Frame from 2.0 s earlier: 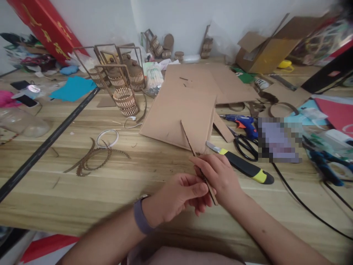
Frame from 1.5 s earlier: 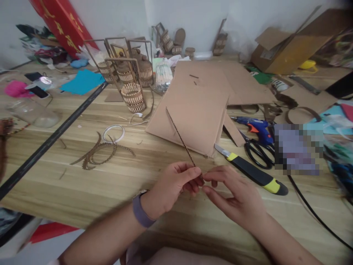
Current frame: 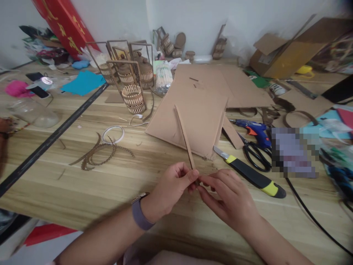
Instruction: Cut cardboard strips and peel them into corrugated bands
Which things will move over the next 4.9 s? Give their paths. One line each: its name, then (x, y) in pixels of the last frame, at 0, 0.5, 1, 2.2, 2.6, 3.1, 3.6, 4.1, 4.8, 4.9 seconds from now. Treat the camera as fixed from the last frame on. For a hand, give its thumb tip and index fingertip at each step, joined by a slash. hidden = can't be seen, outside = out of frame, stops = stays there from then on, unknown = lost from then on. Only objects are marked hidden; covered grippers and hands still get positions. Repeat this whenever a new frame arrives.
narrow cardboard strip: (186, 144) (194, 147) (193, 146) (197, 146) (198, 145) (195, 147) (198, 150) (195, 149) (197, 150) (198, 151)
left hand: (204, 169)/(191, 180) (208, 176)/(197, 181) (206, 175)/(196, 182) (206, 175)/(195, 181) (201, 181)/(201, 183) (191, 186)/(192, 189) (192, 190)/(191, 192) (196, 188)/(194, 191) (193, 194)/(192, 194) (193, 195)/(191, 196)
right hand: (202, 184)/(198, 183) (205, 182)/(203, 180) (203, 181)/(200, 181) (205, 180)/(202, 185) (209, 176)/(203, 179) (203, 180)/(198, 182) (205, 182)/(200, 187) (204, 185)/(201, 187) (211, 184)/(207, 190) (211, 185)/(208, 191)

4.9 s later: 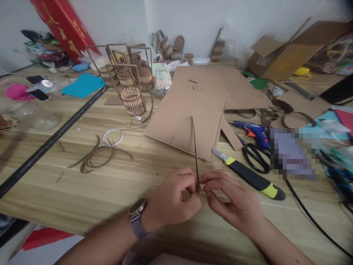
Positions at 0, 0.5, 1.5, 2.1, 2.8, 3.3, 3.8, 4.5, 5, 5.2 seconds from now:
narrow cardboard strip: (196, 153) (194, 150) (196, 147) (189, 150) (191, 152) (198, 152) (205, 145) (198, 151) (182, 138) (181, 137)
black and yellow utility knife: (251, 176) (251, 176) (251, 176) (251, 176) (251, 176) (251, 176) (251, 176) (251, 176) (241, 168) (239, 166)
left hand: (191, 198)/(190, 198) (196, 190)/(194, 191) (194, 180)/(195, 186) (200, 182)/(202, 186) (201, 188)/(202, 195) (199, 190)/(202, 193) (193, 183)/(197, 186) (193, 183)/(200, 189) (188, 168)/(188, 174) (187, 168)/(188, 172)
right hand: (210, 187)/(206, 193) (210, 185)/(206, 189) (210, 183)/(206, 183) (207, 183)/(201, 178) (207, 183)/(204, 188) (209, 183)/(206, 186) (203, 184)/(199, 185) (208, 184)/(203, 187) unknown

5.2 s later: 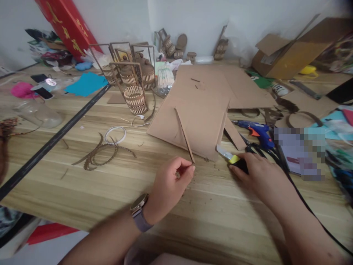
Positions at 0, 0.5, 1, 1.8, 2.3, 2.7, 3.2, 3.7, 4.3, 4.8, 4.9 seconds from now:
narrow cardboard strip: (185, 136) (191, 137) (199, 142) (198, 142) (197, 143) (195, 145) (190, 148) (191, 146) (206, 146) (193, 145) (193, 146)
black and yellow utility knife: (243, 166) (226, 188) (224, 189) (223, 188) (224, 190) (226, 190) (224, 188) (228, 191) (242, 173) (263, 186) (263, 186)
left hand: (191, 166)/(192, 171) (191, 166)/(193, 170) (195, 172)/(199, 175) (195, 174)/(200, 177) (195, 175)/(200, 180) (199, 179)/(202, 184) (199, 179)/(201, 184) (198, 178)/(198, 182) (191, 173)/(192, 182) (204, 182)/(203, 189) (206, 183)/(203, 190)
right hand: (229, 163)/(233, 158) (214, 182)/(204, 160) (213, 187)/(199, 163) (217, 186)/(199, 165) (217, 189)/(200, 167) (215, 188)/(201, 167) (219, 188)/(201, 174) (212, 188)/(196, 172) (223, 167)/(224, 158) (210, 183)/(204, 178) (211, 181)/(205, 180)

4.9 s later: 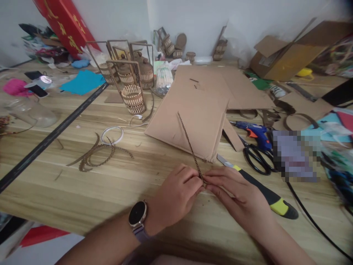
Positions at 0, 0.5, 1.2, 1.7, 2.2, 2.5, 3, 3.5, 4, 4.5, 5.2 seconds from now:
narrow cardboard strip: (191, 147) (198, 151) (206, 152) (201, 152) (196, 152) (200, 152) (203, 151) (202, 150) (195, 150) (202, 152) (199, 155)
left hand: (204, 185)/(201, 191) (206, 189)/(204, 197) (198, 180)/(200, 188) (196, 182)/(201, 189) (203, 188)/(204, 193) (200, 187)/(204, 193) (197, 181)/(200, 189) (199, 182)/(203, 188) (208, 185)/(202, 188) (200, 182)/(197, 192) (200, 186)/(202, 193)
right hand: (209, 183)/(203, 182) (210, 183)/(207, 187) (208, 184)/(204, 185) (208, 186)/(204, 180) (210, 187)/(207, 191) (211, 185)/(207, 190) (208, 186)/(204, 187) (207, 185)/(206, 180) (210, 185)/(207, 186) (205, 185)/(204, 188) (211, 186)/(209, 192)

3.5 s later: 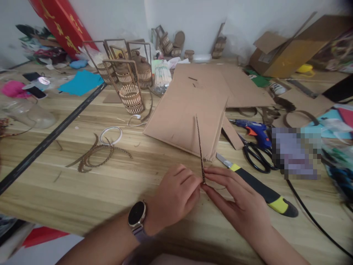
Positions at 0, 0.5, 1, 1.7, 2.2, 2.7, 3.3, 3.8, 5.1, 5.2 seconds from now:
narrow cardboard strip: (200, 149) (194, 150) (200, 151) (197, 155) (203, 148) (204, 153) (199, 154) (202, 154) (200, 156) (198, 156)
left hand: (198, 182)/(201, 188) (206, 185)/(201, 188) (199, 181)/(196, 191) (198, 185)/(201, 192) (203, 182)/(201, 185) (193, 181)/(195, 188) (193, 182)/(198, 189) (199, 185)/(203, 191) (196, 183)/(198, 192) (196, 183)/(200, 191)
right hand: (206, 185)/(204, 179) (209, 184)/(206, 186) (203, 184)/(203, 187) (210, 185)/(208, 191) (211, 186)/(206, 189) (205, 185)/(201, 189) (210, 186)/(207, 191) (205, 188)/(208, 179) (209, 185)/(206, 189) (210, 184)/(207, 189)

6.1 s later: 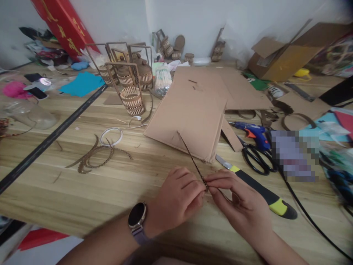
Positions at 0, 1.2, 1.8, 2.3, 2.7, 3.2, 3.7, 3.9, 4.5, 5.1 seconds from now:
narrow cardboard strip: (192, 160) (198, 155) (197, 157) (192, 158) (192, 159) (201, 153) (199, 158) (196, 161) (194, 164) (197, 156)
left hand: (203, 191)/(206, 196) (198, 184)/(199, 191) (199, 185)/(203, 189) (206, 190)/(206, 194) (205, 188)/(205, 190) (197, 182)/(198, 189) (196, 184)/(196, 195) (196, 185)/(198, 195) (202, 191)/(201, 199) (203, 184)/(201, 188)
right hand: (211, 184)/(207, 189) (208, 184)/(205, 186) (206, 186)/(206, 183) (213, 187)/(210, 191) (212, 184)/(208, 186) (207, 187)/(202, 186) (208, 187)/(205, 190) (210, 186)/(207, 191) (208, 188)/(205, 189) (208, 186)/(203, 186)

